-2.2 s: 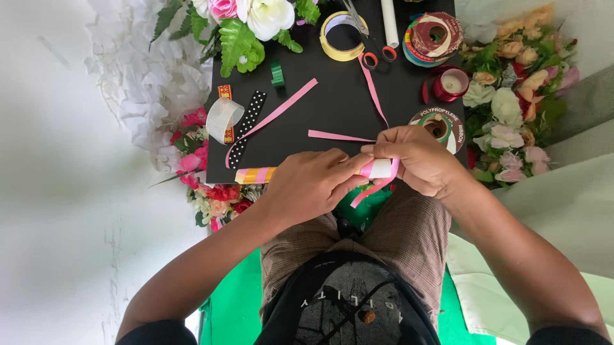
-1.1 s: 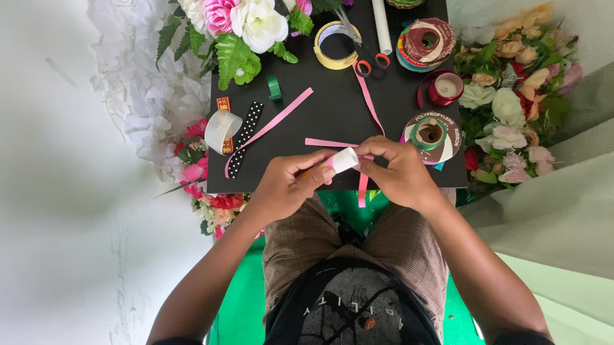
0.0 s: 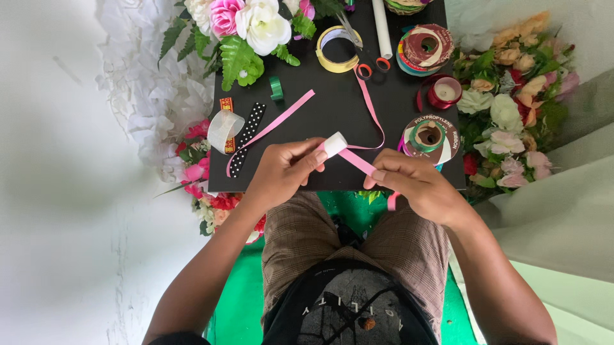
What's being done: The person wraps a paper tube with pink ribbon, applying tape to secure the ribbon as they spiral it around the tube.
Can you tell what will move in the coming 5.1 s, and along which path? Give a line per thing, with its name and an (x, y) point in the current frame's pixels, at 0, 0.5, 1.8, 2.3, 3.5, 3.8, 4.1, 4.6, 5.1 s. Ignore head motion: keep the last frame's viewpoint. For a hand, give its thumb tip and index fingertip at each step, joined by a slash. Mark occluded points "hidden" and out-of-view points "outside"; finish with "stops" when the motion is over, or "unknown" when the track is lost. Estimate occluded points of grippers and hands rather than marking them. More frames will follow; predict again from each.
pink and orange striped paper tube: (307, 161) (300, 163) (301, 149) (315, 165) (327, 177) (326, 184) (329, 189) (329, 192) (318, 169)
pink wrapping ribbon: (363, 166) (380, 169) (384, 152) (398, 161) (394, 139) (382, 130) (380, 138) (377, 145) (376, 153)
left hand: (322, 156)/(326, 141) (329, 151)/(327, 135) (318, 142)/(323, 127) (344, 156)/(350, 138) (364, 167)/(366, 153) (359, 178)/(338, 192) (362, 189)/(373, 179) (361, 189)/(374, 172) (330, 161)/(344, 145)
right hand: (378, 173)/(369, 193) (398, 175)/(380, 195) (423, 159)/(410, 180) (418, 157)/(404, 176) (423, 123)/(376, 115) (390, 116)/(365, 107) (387, 131)/(366, 133) (375, 154)/(367, 156) (378, 163)/(383, 166)

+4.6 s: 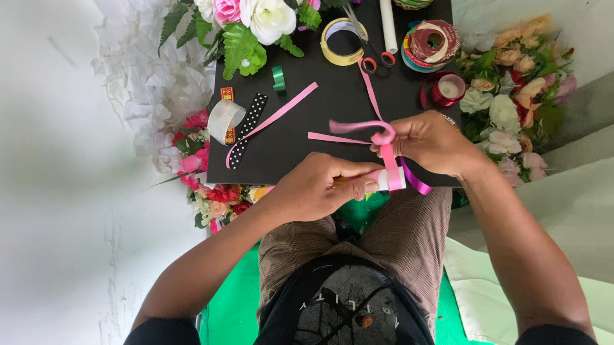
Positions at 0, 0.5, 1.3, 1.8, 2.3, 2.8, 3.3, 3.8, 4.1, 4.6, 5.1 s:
pink and orange striped paper tube: (336, 184) (325, 161) (339, 177) (329, 157) (323, 156) (323, 152) (316, 159) (307, 157) (308, 160) (318, 174) (322, 186)
pink wrapping ribbon: (384, 139) (383, 147) (380, 142) (379, 143) (384, 160) (385, 165) (380, 162) (380, 161) (383, 159) (387, 136) (380, 129)
left hand: (368, 182)/(381, 166) (338, 153)/(352, 138) (358, 172)/(372, 157) (342, 149)/(353, 138) (344, 151)/(354, 128) (341, 147)/(350, 121) (348, 141)/(359, 117) (345, 142)/(352, 124) (344, 150)/(355, 126) (355, 168)/(369, 150) (362, 184)/(376, 168)
right hand: (382, 148)/(374, 149) (385, 157)/(388, 161) (381, 132)/(384, 135) (384, 143)/(381, 156) (387, 171)/(389, 183) (390, 181)/(393, 198) (380, 176)/(386, 192) (392, 175)/(391, 197) (396, 170)/(382, 181) (388, 142)/(371, 129) (392, 111)/(371, 109)

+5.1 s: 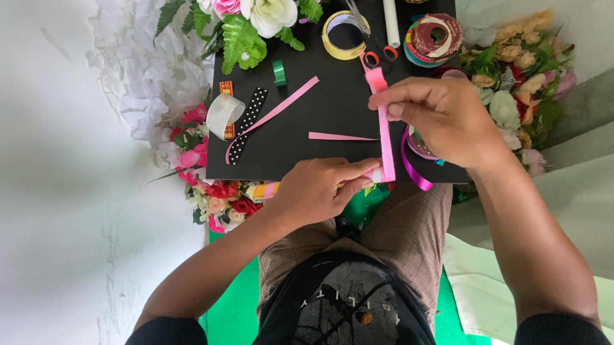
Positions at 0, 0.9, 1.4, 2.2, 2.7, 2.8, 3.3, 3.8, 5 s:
pink and orange striped paper tube: (324, 182) (326, 180) (331, 181) (319, 159) (317, 155) (318, 155) (318, 156) (318, 160) (317, 174)
pink wrapping ribbon: (384, 125) (381, 133) (378, 144) (373, 160) (373, 165) (374, 165) (374, 165) (385, 178) (371, 148)
left hand: (365, 180)/(378, 164) (365, 181)/(373, 152) (368, 178)/(377, 156) (356, 146)/(365, 124) (353, 142)/(357, 119) (355, 142)/(358, 120) (358, 147)/(357, 127) (363, 151)/(366, 135) (361, 169)/(361, 156)
right hand: (396, 106)/(375, 104) (379, 122)/(371, 121) (372, 131)/(363, 137) (369, 155)/(367, 163) (368, 168)/(371, 179) (368, 170)/(369, 179) (372, 166)/(369, 175) (376, 154)/(371, 166) (370, 158)/(366, 155)

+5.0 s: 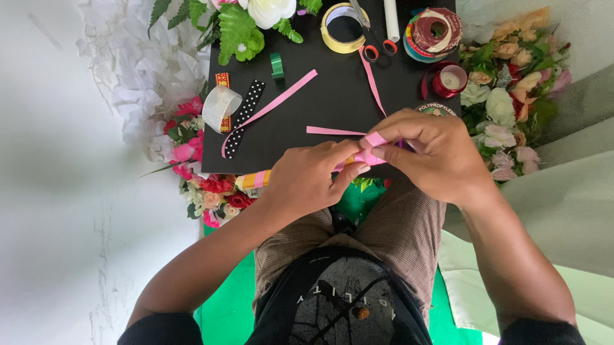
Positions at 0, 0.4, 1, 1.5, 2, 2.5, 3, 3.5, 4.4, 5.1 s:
pink and orange striped paper tube: (317, 168) (317, 169) (321, 171) (320, 173) (319, 172) (319, 173) (322, 175) (325, 149) (324, 166) (331, 156)
pink wrapping ribbon: (372, 142) (363, 131) (373, 129) (372, 135) (375, 134) (375, 135) (373, 140) (362, 139) (365, 139) (369, 140)
left hand: (361, 163)/(361, 150) (362, 164)/(359, 156) (366, 168)/(363, 159) (369, 174)/(367, 161) (367, 174)/(360, 157) (367, 176)/(359, 157) (373, 177)/(378, 152) (344, 141)/(353, 123) (335, 132)/(352, 128) (356, 137)/(355, 116)
right hand: (371, 152)/(367, 148) (376, 152)/(359, 151) (368, 147)/(362, 145) (367, 132)/(367, 119) (378, 132)/(380, 123) (376, 133)/(379, 128) (380, 145)/(374, 135) (370, 145)/(362, 149) (371, 146)/(372, 147) (371, 144)/(371, 146)

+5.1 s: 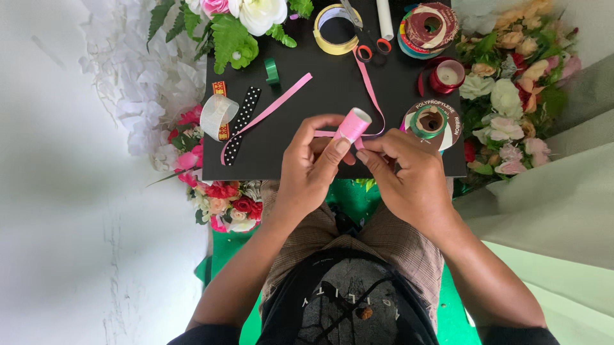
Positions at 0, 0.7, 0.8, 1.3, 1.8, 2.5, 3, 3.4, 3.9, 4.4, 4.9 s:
pink and orange striped paper tube: (321, 161) (323, 157) (324, 157) (325, 165) (325, 172) (326, 176) (329, 175) (322, 164) (322, 140) (301, 146) (293, 154)
pink wrapping ribbon: (359, 143) (357, 144) (359, 147) (362, 154) (365, 157) (368, 159) (373, 160) (370, 155) (377, 164) (349, 182) (341, 192)
left hand: (345, 141)/(345, 119) (351, 141)/(348, 122) (352, 143)/(347, 124) (358, 165)/(358, 135) (365, 165)/(365, 143) (366, 167)/(368, 149) (367, 170)/(370, 154) (371, 175)/(370, 131) (220, 147)/(242, 80) (226, 117)/(270, 118) (213, 120)/(255, 125)
right hand: (361, 147)/(361, 149) (360, 150)/(358, 150) (361, 153)/(358, 153) (365, 156)/(360, 158) (361, 166)/(364, 171) (368, 169)/(365, 153) (370, 156)/(378, 155) (366, 154)/(375, 151) (384, 157)/(388, 155) (359, 172)/(362, 175) (343, 180)/(349, 182)

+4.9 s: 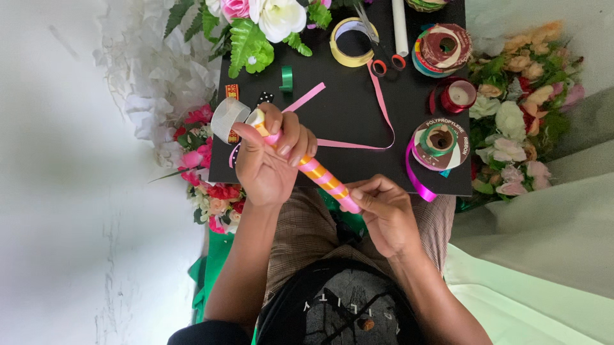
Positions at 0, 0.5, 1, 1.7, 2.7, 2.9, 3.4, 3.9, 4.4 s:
pink and orange striped paper tube: (307, 164) (301, 174) (308, 166) (377, 97) (366, 91) (365, 89) (341, 93) (361, 98) (340, 102)
pink wrapping ribbon: (352, 205) (332, 228) (331, 233) (356, 172) (350, 163) (347, 166) (337, 174) (343, 177) (338, 167)
left hand: (234, 126)/(275, 135) (243, 110)/(277, 137) (264, 91)/(288, 119) (355, 168)/(351, 148) (343, 160)/(356, 143) (338, 160)/(353, 145) (325, 158)/(350, 151) (335, 164)/(353, 148) (332, 156)/(349, 143)
right hand: (352, 192)/(358, 194) (334, 219)/(325, 208) (338, 222)/(321, 211) (361, 163)/(358, 152) (339, 172)/(351, 150) (335, 178)/(352, 149) (341, 174)/(347, 150) (348, 172)/(355, 154) (360, 165)/(362, 156)

